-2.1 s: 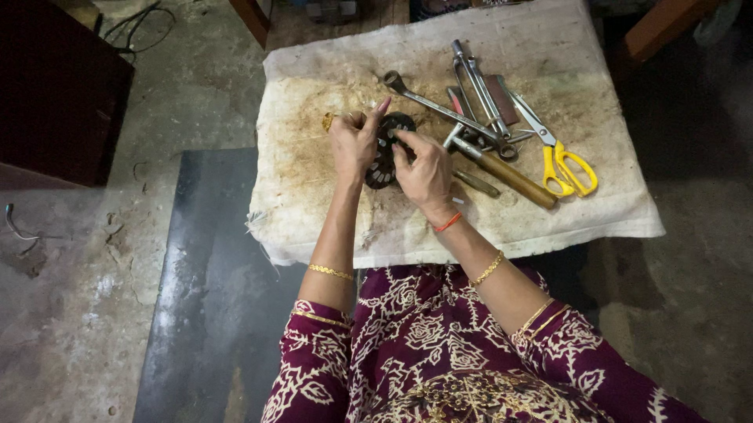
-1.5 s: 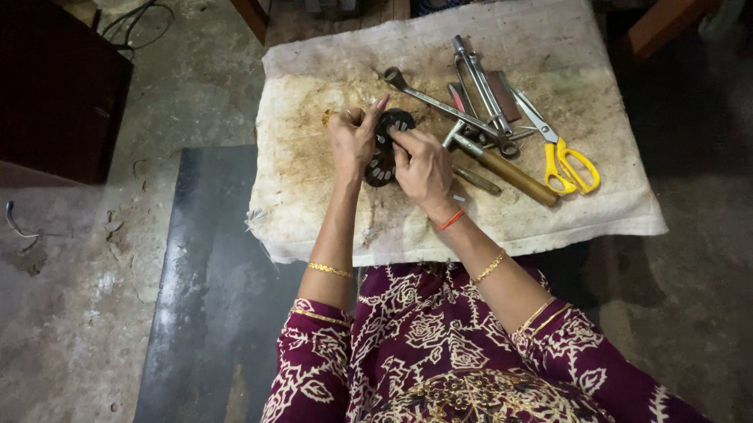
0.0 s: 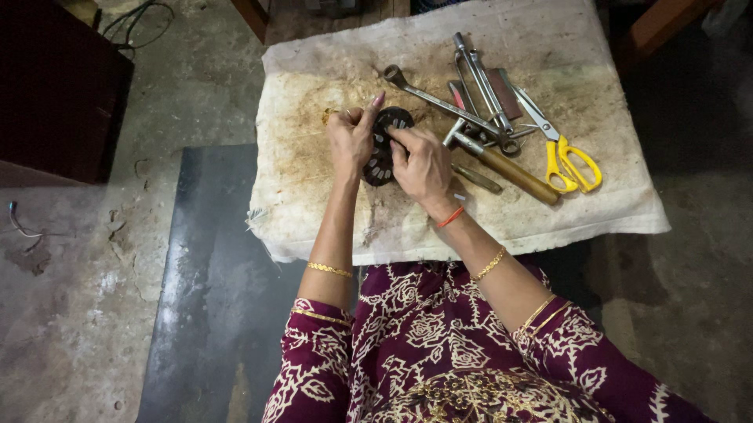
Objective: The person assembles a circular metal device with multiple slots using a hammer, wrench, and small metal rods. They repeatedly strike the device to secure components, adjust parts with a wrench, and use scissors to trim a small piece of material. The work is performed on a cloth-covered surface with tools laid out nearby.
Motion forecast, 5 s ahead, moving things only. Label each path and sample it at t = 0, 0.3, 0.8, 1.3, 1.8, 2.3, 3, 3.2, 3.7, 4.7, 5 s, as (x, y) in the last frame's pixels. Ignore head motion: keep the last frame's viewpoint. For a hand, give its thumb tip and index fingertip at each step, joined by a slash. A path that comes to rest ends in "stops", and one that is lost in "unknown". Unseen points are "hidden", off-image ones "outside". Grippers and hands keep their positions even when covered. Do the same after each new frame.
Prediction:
black slotted circular stator with metal shaft: (384, 147) (386, 147) (387, 148) (385, 148) (387, 152) (385, 153) (383, 152) (389, 148) (400, 151) (432, 160) (432, 160)
small white piece of insulation paper: hidden hidden hidden hidden hidden hidden (410, 134) (439, 130) (475, 129) (446, 112) (448, 107)
left hand: (376, 98)/(369, 135) (383, 103)/(382, 108) (388, 109)/(388, 107) (390, 109)/(387, 114) (392, 112)/(389, 112) (394, 113)/(390, 114) (389, 109)/(387, 111) (395, 104)/(383, 112) (459, 122)/(453, 117) (445, 112)/(445, 107) (442, 109)/(444, 103)
right hand: (395, 144)/(393, 130) (402, 139)/(409, 123) (398, 144)/(404, 126) (397, 142)/(404, 126) (407, 128)/(407, 126) (411, 129)/(413, 127) (420, 126)/(425, 130) (449, 124)/(453, 127) (487, 126)/(487, 126) (554, 161)/(570, 148) (562, 167)/(572, 141)

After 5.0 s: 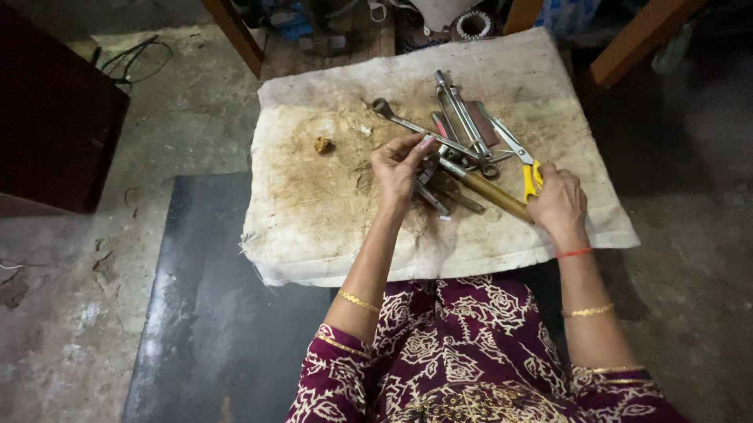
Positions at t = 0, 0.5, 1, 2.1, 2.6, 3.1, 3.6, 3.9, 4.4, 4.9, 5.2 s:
yellow-handled scissors: (529, 163) (521, 175) (466, 177) (456, 180) stops
right hand: (535, 194)/(542, 170) (534, 200)/(539, 165) (467, 226)/(483, 179) (449, 229)/(467, 187) (457, 220)/(463, 193) (460, 222)/(463, 192) (447, 225)/(463, 194) (452, 217)/(463, 193) (457, 218)/(460, 191) (453, 220)/(460, 191) (444, 219)/(459, 191)

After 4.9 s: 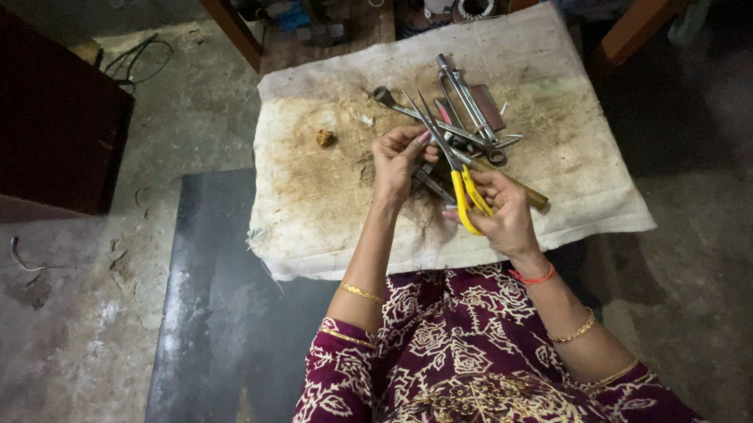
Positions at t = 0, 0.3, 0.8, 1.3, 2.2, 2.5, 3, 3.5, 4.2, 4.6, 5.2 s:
black slotted circular stator with metal shaft: (421, 175) (421, 175) (421, 175) (421, 175) (421, 175) (421, 175) (421, 175) (421, 175) (424, 164) (400, 151) (392, 154)
yellow-handled scissors: (458, 169) (455, 166) (455, 165) (468, 153) (526, 149) stops
small white piece of insulation paper: (428, 136) (430, 138) (431, 138) (438, 135) (457, 139) (456, 143) (446, 146) (454, 152) hidden hidden hidden
left hand: (425, 135)/(429, 129) (427, 136)/(430, 131) (427, 136)/(431, 131) (431, 133)/(434, 126) (454, 134)/(446, 117) (447, 143)/(440, 126) (436, 147)/(430, 131) (419, 150)/(405, 120) (423, 128)/(423, 118) (396, 112)/(409, 111) (378, 114)/(397, 110)
right hand: (457, 207)/(464, 177) (448, 207)/(463, 177) (453, 206)/(461, 177) (466, 182)/(474, 164) (451, 160)/(461, 129) (448, 158)/(459, 132) (444, 161)/(454, 137) (460, 152)/(462, 150) (441, 144)/(443, 144) (421, 135)/(424, 136) (413, 131)/(417, 136)

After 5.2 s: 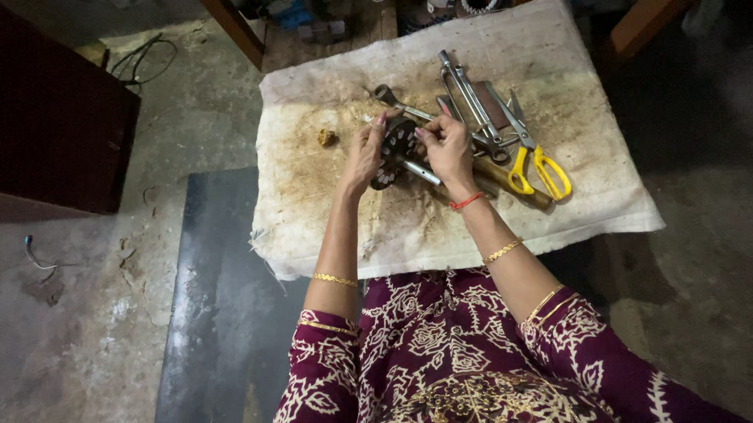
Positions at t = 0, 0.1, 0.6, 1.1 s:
left hand: (382, 113)/(402, 108) (376, 117)/(396, 113) (376, 126)/(395, 123) (376, 125)/(395, 122)

